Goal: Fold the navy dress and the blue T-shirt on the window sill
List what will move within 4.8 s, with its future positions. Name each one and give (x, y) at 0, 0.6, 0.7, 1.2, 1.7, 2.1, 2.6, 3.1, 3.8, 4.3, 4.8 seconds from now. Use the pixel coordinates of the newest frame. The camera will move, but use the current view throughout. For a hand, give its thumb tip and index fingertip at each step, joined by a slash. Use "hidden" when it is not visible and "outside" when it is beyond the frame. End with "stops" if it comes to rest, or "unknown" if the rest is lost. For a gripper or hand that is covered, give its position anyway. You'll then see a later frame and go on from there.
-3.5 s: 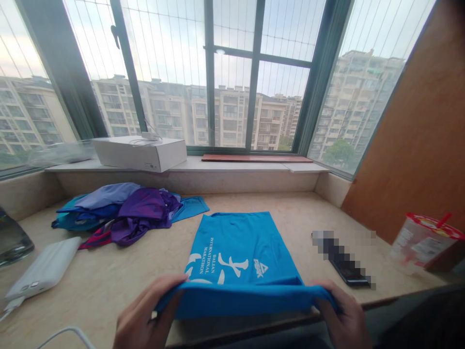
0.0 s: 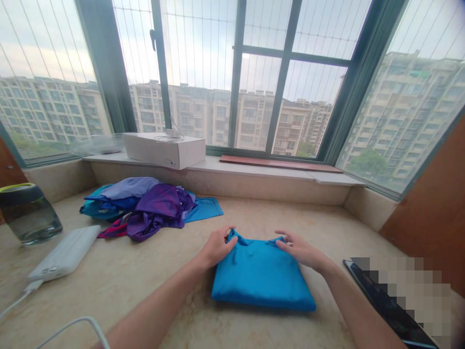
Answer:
blue T-shirt with white print: (262, 273) (262, 276) (262, 276) (259, 275) (260, 271) (261, 270) (261, 272) (261, 262) (255, 227) (249, 244) (247, 250)
left hand: (238, 236)/(237, 229) (235, 242)/(236, 241) (233, 244)/(237, 238) (237, 244)/(241, 237) (238, 243)/(239, 235) (236, 245)/(234, 241) (233, 247)/(230, 244) (231, 248)/(232, 243) (223, 227)/(228, 220) (228, 259)/(233, 245) (230, 246)/(227, 255)
right hand: (277, 240)/(274, 233) (286, 251)/(286, 249) (286, 253)/(287, 250) (287, 251)/(290, 245) (287, 235)/(282, 234) (287, 240)/(280, 232) (284, 240)/(280, 241) (287, 227)/(280, 224) (290, 235)/(282, 235) (277, 258)/(273, 253) (275, 251)/(274, 257)

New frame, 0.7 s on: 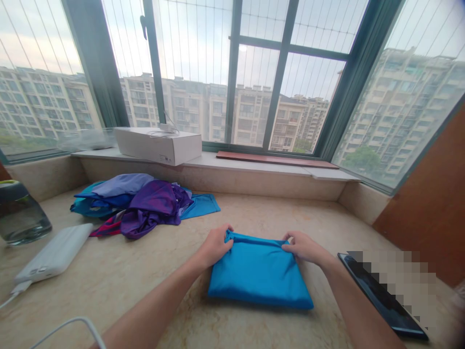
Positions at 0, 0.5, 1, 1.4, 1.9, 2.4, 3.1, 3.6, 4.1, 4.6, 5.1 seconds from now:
blue T-shirt with white print: (259, 271) (256, 270) (257, 267) (258, 266) (258, 268) (258, 258) (252, 224) (246, 240) (244, 246) (239, 244) (240, 290)
left hand: (230, 240)/(234, 234) (235, 240)/(238, 233) (235, 239)/(236, 231) (233, 241)/(231, 238) (230, 243)/(227, 240) (229, 245)/(230, 239) (219, 224)/(225, 217) (225, 255)/(231, 242) (227, 242)/(224, 252) (239, 264)/(240, 241) outside/(237, 300)
right hand: (283, 248)/(283, 245) (284, 247)/(287, 240) (283, 230)/(279, 230) (283, 236)/(277, 227) (281, 235)/(277, 236) (284, 223)/(277, 220) (286, 231)/(279, 230) (274, 253)/(270, 248) (272, 247)/(271, 253) (259, 253)/(250, 246) outside/(232, 315)

